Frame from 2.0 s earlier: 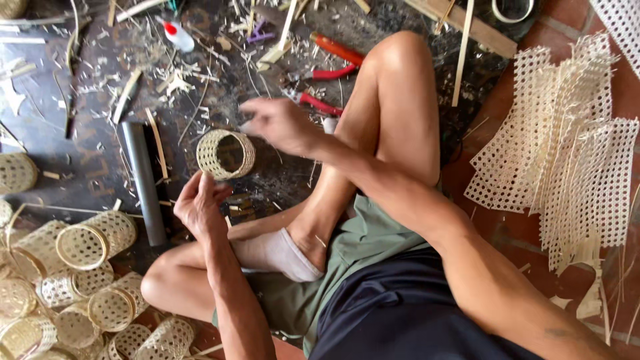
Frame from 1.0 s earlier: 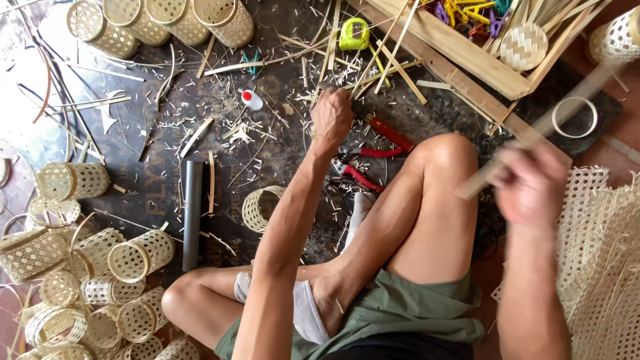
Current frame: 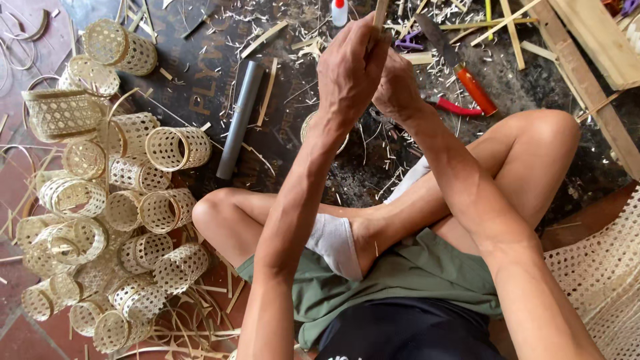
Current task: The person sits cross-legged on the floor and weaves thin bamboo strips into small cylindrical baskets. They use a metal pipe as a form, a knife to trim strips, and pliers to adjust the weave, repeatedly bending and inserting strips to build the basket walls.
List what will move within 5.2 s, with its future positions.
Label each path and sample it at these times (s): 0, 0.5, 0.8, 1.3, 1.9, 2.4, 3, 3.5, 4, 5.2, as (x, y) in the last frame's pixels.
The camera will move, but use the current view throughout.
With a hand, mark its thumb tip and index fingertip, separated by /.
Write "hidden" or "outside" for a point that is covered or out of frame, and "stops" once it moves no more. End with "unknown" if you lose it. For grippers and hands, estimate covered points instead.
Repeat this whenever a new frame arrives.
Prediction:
long flat bamboo strip: (381, 12) (388, 11) (350, 88) (376, 40) (394, 43) (378, 43) (422, 61) (461, 65) (428, 56) (431, 136)
bamboo strip offcut: hidden hidden hidden hidden hidden hidden outside (508, 5) (635, 96) hidden
grey pipe: (240, 120) (240, 120) (240, 120) (240, 120) (240, 120) (240, 120) (240, 120) (240, 120) (240, 120) (300, 131)
red-handled pruning shears: (445, 106) (445, 106) (445, 106) (428, 111) (437, 77) (434, 66) (427, 106) stops
left hand: (387, 39)/(375, 25) (388, 34)/(377, 6) (436, 11)/(434, 0) (407, 21)/(401, 18) (390, 41)/(384, 43) (394, 36)/(388, 40) (443, 9)/(450, 7) outside outside (304, 163)/(317, 156)
right hand: (360, 66)/(361, 56) (334, 99)/(338, 83) (379, 91)/(392, 65) (417, 119)/(423, 83) (426, 93)/(430, 92) (422, 78)/(428, 78) (405, 82)/(399, 80) (434, 69)/(428, 66) (408, 76)/(404, 81) (438, 129)/(439, 126)

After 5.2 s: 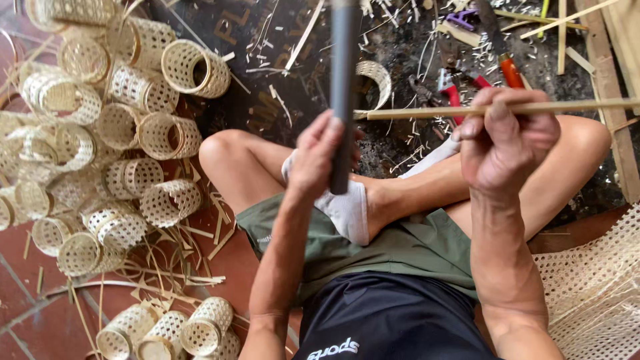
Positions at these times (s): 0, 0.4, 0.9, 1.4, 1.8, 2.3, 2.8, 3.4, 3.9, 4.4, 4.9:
long flat bamboo strip: (500, 109) (496, 184) (500, 194) (505, 179) (501, 190) (500, 221) (462, 275) (496, 208) (424, 243) (361, 175) (395, 146)
grey pipe: (342, 85) (394, 117) (409, 124) (411, 131) (410, 125) (409, 124) (377, 133) (402, 152) (407, 185) (410, 92) (389, 72)
left hand: (337, 119)/(350, 118) (363, 153)/(393, 149) (380, 151)/(408, 178) (379, 155)/(418, 186) (380, 153)/(416, 181) (382, 155)/(407, 178) (359, 158)/(392, 164) (373, 182)/(414, 196) (379, 236)/(406, 268) (377, 146)/(365, 105) (357, 125)/(345, 78)
right hand: (498, 108)/(498, 105) (490, 184)/(498, 176) (487, 195)/(498, 182) (508, 170)/(511, 171) (509, 189)/(503, 189) (474, 202)/(481, 198) (432, 237)/(442, 220) (572, 218)/(545, 220) (441, 160)/(431, 159) (455, 131)/(448, 144) (444, 175)/(438, 185)

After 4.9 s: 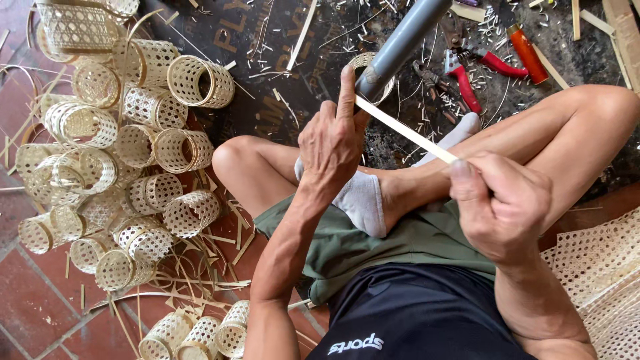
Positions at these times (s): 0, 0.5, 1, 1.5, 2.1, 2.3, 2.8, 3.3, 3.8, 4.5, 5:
long flat bamboo strip: (405, 131) (427, 175) (422, 247) (388, 128) (410, 204) (417, 219) (419, 177) (347, 119) (430, 112) (402, 169) (331, 146)
grey pipe: (392, 55) (407, 118) (440, 177) (416, 92) (439, 167) (447, 181) (446, 134) (404, 126) (275, 42) (286, 76) (286, 76)
left hand: (365, 114)/(346, 67) (369, 168)/(406, 169) (415, 225)/(463, 231) (382, 146)/(380, 106) (392, 200)/(416, 215) (401, 198)/(434, 194) (401, 165)/(427, 179) (376, 154)/(387, 170) (282, 56)/(272, 69) (341, 121)/(355, 115) (338, 158)/(342, 148)
right hand: (460, 155)/(454, 167) (558, 148)/(533, 161) (420, 148)/(409, 169) (400, 149)/(404, 155) (427, 210)/(422, 166) (427, 222)/(428, 173) (431, 159)/(419, 117) (382, 134)/(370, 119) (435, 115)/(425, 112) (399, 154)/(389, 162) (451, 84)/(464, 73)

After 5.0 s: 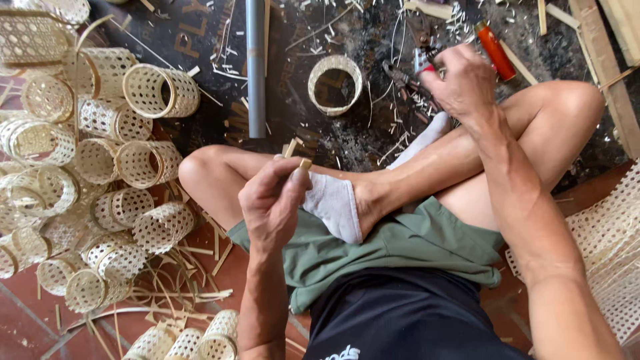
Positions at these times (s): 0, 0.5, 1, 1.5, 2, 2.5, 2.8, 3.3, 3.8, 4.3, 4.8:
long flat bamboo strip: (294, 155) (292, 140) (276, 145) (274, 156) (264, 165) (296, 212) (220, 193) (258, 170) (273, 165) (287, 166) (297, 163)
small dark pliers: (402, 80) (415, 59) (357, 157) (362, 175) (353, 180) (379, 183) (377, 136) (361, 173) (366, 191) (357, 188) (396, 80)
left hand: (303, 167)/(307, 157) (313, 144)/(318, 133) (330, 155)/(329, 147) (328, 176)/(326, 174) (322, 182)/(319, 176) (217, 173)/(228, 156) (178, 191)/(198, 180) (330, 175)/(325, 165) (329, 193)/(324, 191) (303, 197)/(307, 193) (200, 199)/(207, 190)
right hand: (422, 81)/(434, 69) (419, 85)/(421, 76) (394, 169)/(382, 158) (393, 189)/(375, 175) (383, 195)/(365, 189) (388, 176)/(390, 176) (386, 152)/(380, 138) (370, 185)/(376, 172) (377, 213)/(381, 208) (372, 200)/(374, 189) (392, 98)/(407, 92)

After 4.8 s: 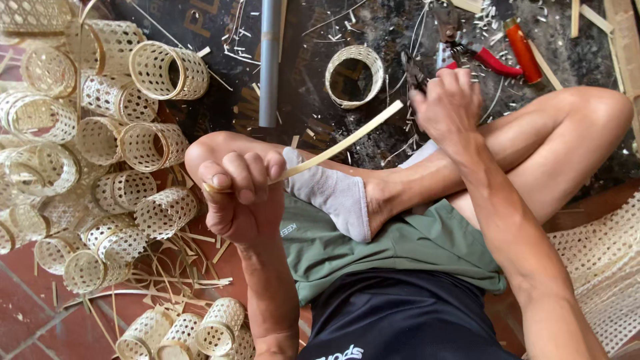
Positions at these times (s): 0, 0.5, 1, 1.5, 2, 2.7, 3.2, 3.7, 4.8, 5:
long flat bamboo strip: (315, 160) (371, 165) (361, 75) (355, 55) (351, 49) (351, 47) (350, 53) stops
small dark pliers: (415, 75) (403, 64) stops
left hand: (212, 192)/(220, 184) (269, 180)/(276, 177) (347, 144)/(347, 130) (348, 119)/(352, 104) (345, 120)/(351, 103) (347, 118)/(341, 107) (348, 122)/(342, 111) (347, 114)/(347, 104) (347, 108)/(352, 96) (348, 114)/(350, 102)
right hand: (409, 94)/(425, 88) (476, 133)/(446, 133) (389, 149)/(389, 134) (369, 132)/(379, 118) (363, 121)/(376, 106) (353, 104)/(361, 91) (353, 107)/(369, 98) (365, 103)/(373, 99) (370, 97)/(377, 100) (373, 97)/(382, 101)

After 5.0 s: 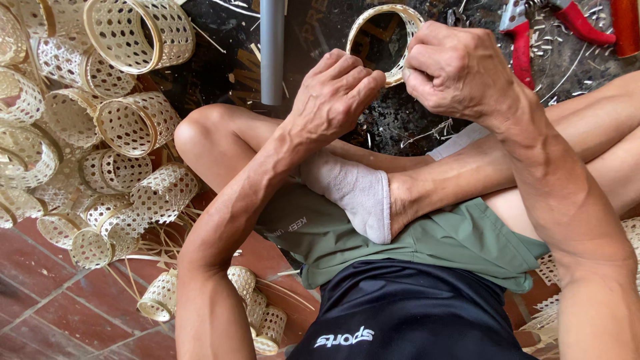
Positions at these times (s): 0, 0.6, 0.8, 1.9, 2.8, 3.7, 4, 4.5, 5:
long flat bamboo strip: (382, 8) (382, 13) (379, 14) (381, 17) (391, 87) (391, 83) (390, 83) (395, 86) (366, 184)
woven bamboo cylinder: (386, 44) (389, 47) (388, 47) (388, 51) (389, 53) (394, 47) (393, 47) (393, 53) (360, 219)
left hand: (374, 91)/(378, 77) (386, 91)/(385, 80) (386, 93)/(385, 82) (377, 98)/(388, 78) (374, 45)/(372, 11) (363, 56)/(360, 51) (361, 57)/(358, 54) (385, 94)/(386, 70) (349, 262)/(356, 254)
right hand: (409, 66)/(420, 72) (407, 80)/(416, 73) (404, 74)/(418, 71) (408, 90)/(414, 76) (419, 25)/(431, 24) (431, 39)/(435, 34) (429, 40)/(432, 39) (405, 100)/(416, 76) (409, 244)/(401, 237)

